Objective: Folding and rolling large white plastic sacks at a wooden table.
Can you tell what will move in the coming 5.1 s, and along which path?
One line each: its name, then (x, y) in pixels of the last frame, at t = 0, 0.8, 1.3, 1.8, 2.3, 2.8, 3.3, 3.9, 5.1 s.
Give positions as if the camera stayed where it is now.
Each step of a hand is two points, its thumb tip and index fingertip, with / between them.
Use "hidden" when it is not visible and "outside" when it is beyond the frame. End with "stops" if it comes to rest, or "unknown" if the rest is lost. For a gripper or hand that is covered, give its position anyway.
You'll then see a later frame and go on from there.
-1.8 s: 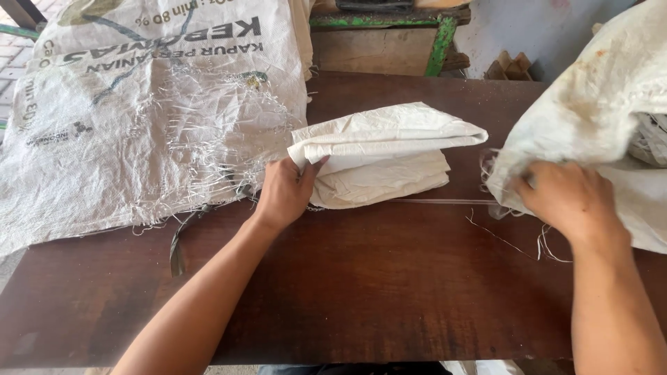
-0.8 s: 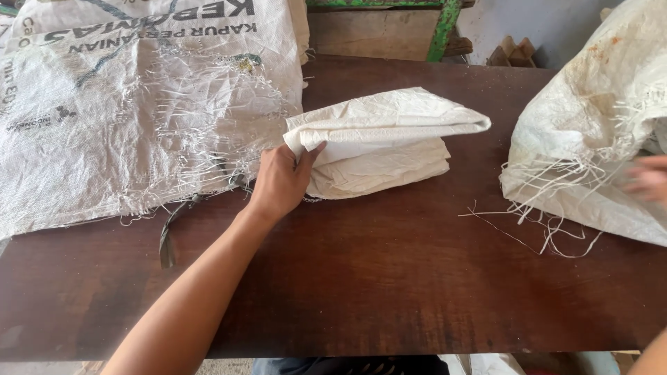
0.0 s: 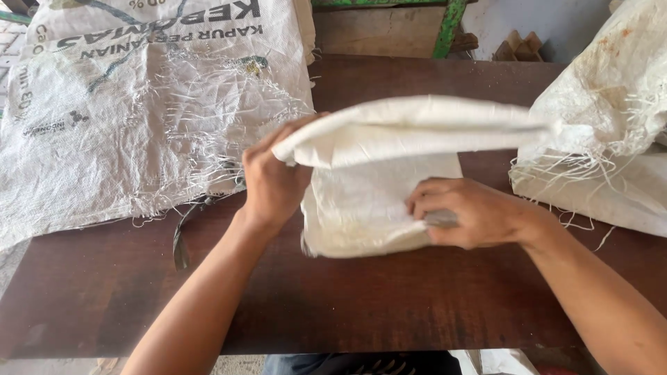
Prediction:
plain white plastic sack: (388, 167) (395, 194) (395, 198) (385, 203) (379, 182) (381, 182) (379, 180) (385, 179) (397, 113)
left hand: (318, 142)/(324, 119) (322, 170)/(322, 144) (326, 216)/(337, 191) (319, 223)/(337, 208) (355, 259)/(364, 214) (357, 233)/(356, 219) (351, 237)/(355, 221) (368, 213)/(354, 196) (347, 183)/(327, 127)
right hand: (427, 232)/(418, 221) (378, 218)/(372, 180) (413, 226)/(410, 216) (415, 275)/(402, 214) (401, 250)/(384, 210) (397, 254)/(394, 215) (413, 232)/(406, 221) (416, 212)/(406, 206) (456, 172)/(458, 166)

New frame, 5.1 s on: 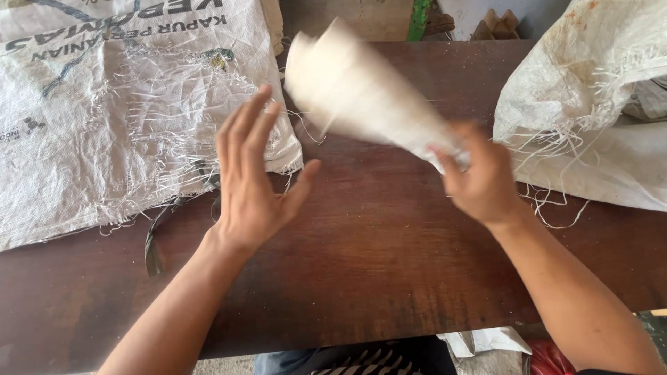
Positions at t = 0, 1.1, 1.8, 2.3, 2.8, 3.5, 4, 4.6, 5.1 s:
plain white plastic sack: (367, 96) (397, 156) (401, 157) (377, 159) (379, 163) (380, 161) (378, 154) (381, 170) (378, 166)
left hand: (317, 172)/(288, 114) (310, 180)/(324, 145) (332, 208)/(351, 175) (308, 205)/(319, 187) (310, 178)/(313, 176) (326, 210)/(314, 173) (325, 166)/(307, 160) (320, 167)/(309, 157) (332, 183)/(316, 157)
right hand: (430, 152)/(432, 146) (391, 206)/(396, 172) (390, 198)/(379, 180) (424, 215)/(398, 184) (442, 187)/(429, 178) (410, 206)/(410, 179) (414, 166)/(411, 170) (404, 170)/(410, 165) (389, 177)/(402, 160)

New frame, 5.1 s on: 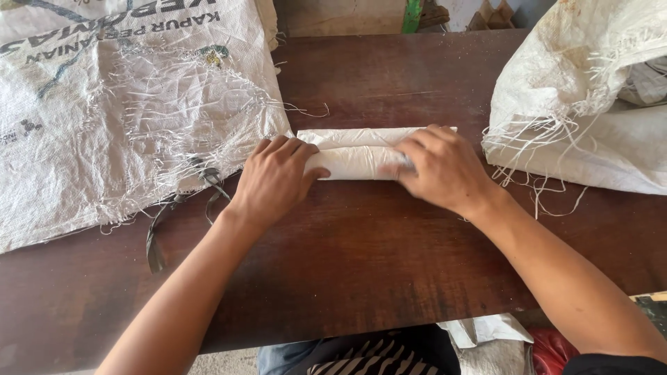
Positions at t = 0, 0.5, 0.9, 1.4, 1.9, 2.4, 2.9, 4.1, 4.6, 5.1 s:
plain white plastic sack: (373, 155) (365, 176) (365, 176) (367, 176) (364, 167) (368, 161) (374, 170) outside outside (540, 73)
frayed, stained white storage sack: (584, 94) (584, 94) (584, 94) (584, 94) (584, 94) (584, 94) (584, 94) (636, 81) (645, 92) (663, 81)
left hand: (327, 173)/(311, 148) (329, 171)/(310, 159) (323, 158)/(305, 161) (348, 155)/(333, 162) (344, 137)/(330, 154) (346, 134)/(328, 154) (353, 143)/(341, 149) (551, 126)/(564, 52) (508, 27)/(504, 22) (523, 72)/(518, 52)
right hand: (385, 167)/(397, 148) (392, 184)/(401, 174) (385, 176)/(393, 167) (385, 169)/(393, 165) (386, 151)/(389, 150) (380, 135)/(400, 147) (394, 148)/(411, 155) outside outside (561, 42)/(567, 44)

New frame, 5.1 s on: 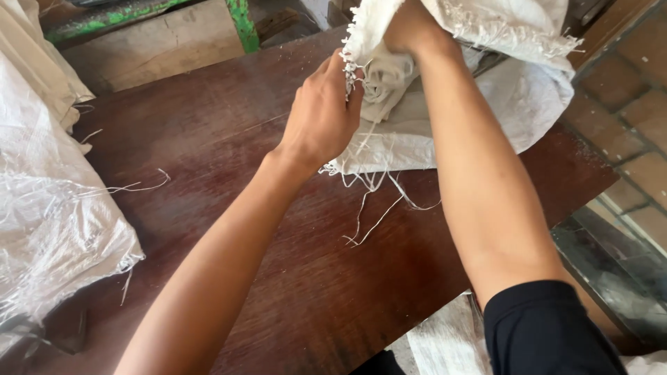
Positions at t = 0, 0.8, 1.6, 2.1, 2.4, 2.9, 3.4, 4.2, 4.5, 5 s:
plain white plastic sack: (388, 63) (424, 67) (387, 88) (377, 90) hidden hidden hidden hidden hidden hidden
frayed, stained white storage sack: (464, 73) (462, 90) (476, 77) (458, 78) (461, 75) (448, 75) (386, 81) (205, 181) stops
white and olive KEBOMAS printed sack: (42, 182) (42, 182) (42, 182) (42, 182) (42, 182) (42, 182) (42, 182) outside outside outside
left hand: (356, 83)/(344, 64) (340, 68)/(330, 59) (356, 91)/(347, 89) (338, 90)/(329, 86) (328, 115)/(322, 102) (309, 122)/(305, 111) (102, 224)/(101, 220) (95, 245)/(63, 216) outside outside
right hand: (393, 31)/(400, 31) (427, 39)/(429, 39) (382, 60)/(385, 60) (378, 69)/(382, 68) (370, 70)/(372, 66) (408, 45)/(405, 39) (384, 47)/(375, 41) (161, 279)/(132, 238) (140, 228)/(125, 219) (249, 147)/(238, 133)

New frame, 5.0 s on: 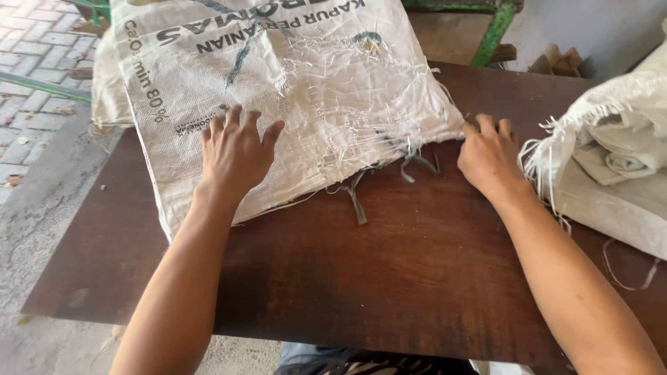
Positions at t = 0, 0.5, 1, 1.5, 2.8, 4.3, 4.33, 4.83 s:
white and olive KEBOMAS printed sack: (255, 23) (261, 27) (283, 56) (299, 73) (299, 152) (297, 141) stops
left hand: (278, 120)/(254, 108) (313, 146)/(289, 150) (362, 180)/(356, 179) (373, 167)/(380, 155) (330, 158)/(323, 128) (123, 124)/(115, 123) (123, 124)/(115, 122) (125, 118)/(112, 122)
right hand: (472, 144)/(465, 129) (400, 168)/(396, 143) (431, 127)/(453, 127) (395, 172)/(406, 126) (438, 177)/(438, 138) (448, 170)/(449, 136) stops

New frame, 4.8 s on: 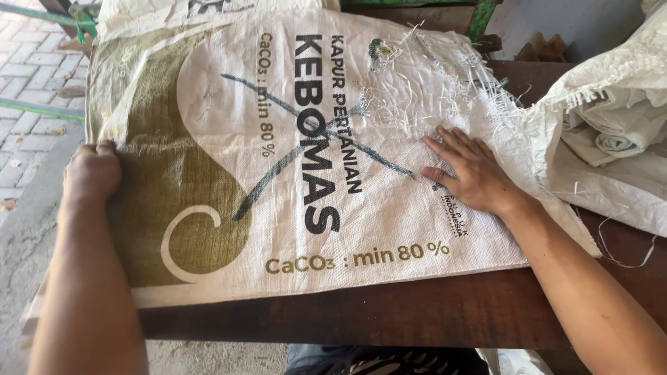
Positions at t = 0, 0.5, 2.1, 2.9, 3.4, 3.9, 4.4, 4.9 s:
white and olive KEBOMAS printed sack: (279, 151) (282, 151) (285, 156) (396, 169) (414, 175) (403, 170) (385, 172) (380, 189)
left hand: (104, 140)/(92, 145) (63, 173)/(51, 198) (109, 73)/(128, 68) (494, 112)/(483, 114) (341, 129)/(309, 97) (296, 142)/(284, 131) (263, 131)/(258, 130) (263, 135)/(260, 139)
right hand: (427, 172)/(426, 138) (430, 173)/(428, 139) (431, 175)/(431, 139) (501, 135)/(475, 133) (517, 125)/(518, 108) (509, 150)/(522, 150) (497, 169)/(508, 169) (493, 171)/(501, 140)

